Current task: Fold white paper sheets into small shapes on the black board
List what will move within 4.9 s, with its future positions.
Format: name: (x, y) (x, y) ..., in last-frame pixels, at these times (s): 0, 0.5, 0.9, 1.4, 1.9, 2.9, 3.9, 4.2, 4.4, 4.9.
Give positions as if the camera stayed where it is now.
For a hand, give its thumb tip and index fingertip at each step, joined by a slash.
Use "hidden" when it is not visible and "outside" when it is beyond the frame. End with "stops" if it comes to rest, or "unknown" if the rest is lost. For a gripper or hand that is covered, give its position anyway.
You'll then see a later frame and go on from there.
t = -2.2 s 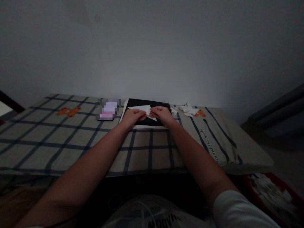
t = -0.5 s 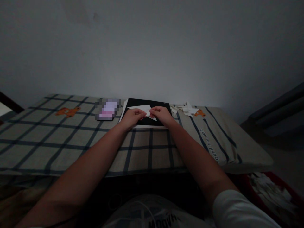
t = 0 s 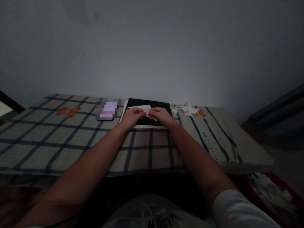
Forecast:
left hand: (148, 113)/(144, 113) (149, 113)/(145, 117) (148, 112)/(146, 116) (146, 111)/(145, 114) (146, 111)/(145, 113) (146, 111)/(145, 110) (154, 109)/(153, 109) (153, 110)/(152, 110) (150, 111)/(151, 109) (150, 113)/(151, 113)
right hand: (147, 112)/(148, 113) (147, 114)/(148, 116) (147, 113)/(147, 115) (147, 114)/(149, 114) (148, 113)/(150, 113) (149, 112)/(149, 106) (157, 111)/(155, 112) (156, 112)/(152, 112) (162, 110)/(160, 110) (177, 109)/(175, 108)

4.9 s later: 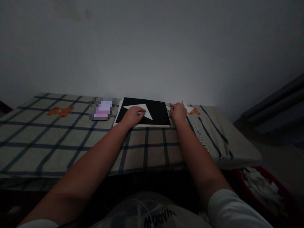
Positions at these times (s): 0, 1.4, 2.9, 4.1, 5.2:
white paper sheet: (141, 109) (142, 110) (150, 102) (146, 103) (146, 106)
left hand: (145, 112)/(147, 113) (147, 118)/(148, 116) (149, 111)/(148, 104) (136, 104)/(137, 106) (144, 104)/(145, 104)
right hand: (172, 108)/(171, 107) (151, 120)/(149, 117) (154, 108)/(155, 111) (158, 109)/(160, 114) (154, 111)/(152, 111)

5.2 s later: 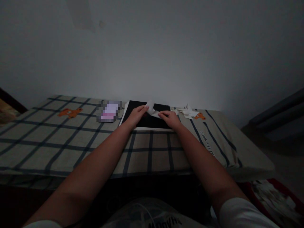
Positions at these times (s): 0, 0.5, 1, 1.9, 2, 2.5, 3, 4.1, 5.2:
white paper sheet: (152, 109) (155, 110) (152, 105) (154, 116) (154, 115) (153, 116) (154, 118) stops
left hand: (149, 107)/(150, 107) (151, 113)/(151, 111) (145, 105)/(143, 107) (150, 110)/(152, 110) (150, 111)/(152, 110) (152, 113)/(150, 108) (154, 114)/(152, 108) (151, 110)/(148, 114) (152, 111)/(150, 114)
right hand: (158, 115)/(157, 114) (159, 114)/(157, 114) (163, 109)/(160, 112) (159, 111)/(161, 114) stops

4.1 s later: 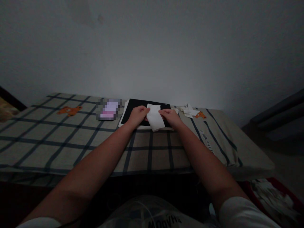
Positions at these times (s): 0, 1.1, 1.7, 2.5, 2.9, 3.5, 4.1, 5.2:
white paper sheet: (155, 117) (154, 117) (154, 117) (155, 118) (157, 115) (154, 112) (155, 109) (155, 107)

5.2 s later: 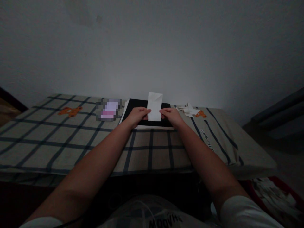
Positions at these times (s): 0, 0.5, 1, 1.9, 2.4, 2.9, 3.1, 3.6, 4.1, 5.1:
white paper sheet: (155, 107) (153, 106) (154, 105) (157, 104) (158, 103) (155, 104) (155, 104) (154, 107) (156, 111) (155, 114)

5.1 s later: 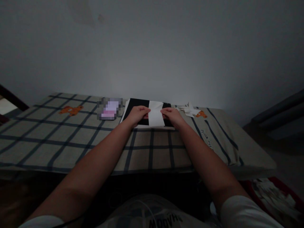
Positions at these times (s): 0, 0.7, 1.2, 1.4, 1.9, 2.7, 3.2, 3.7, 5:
white paper sheet: (156, 113) (155, 115) (156, 118) (155, 119) (154, 120) (154, 119) (154, 116) (154, 114) (155, 110)

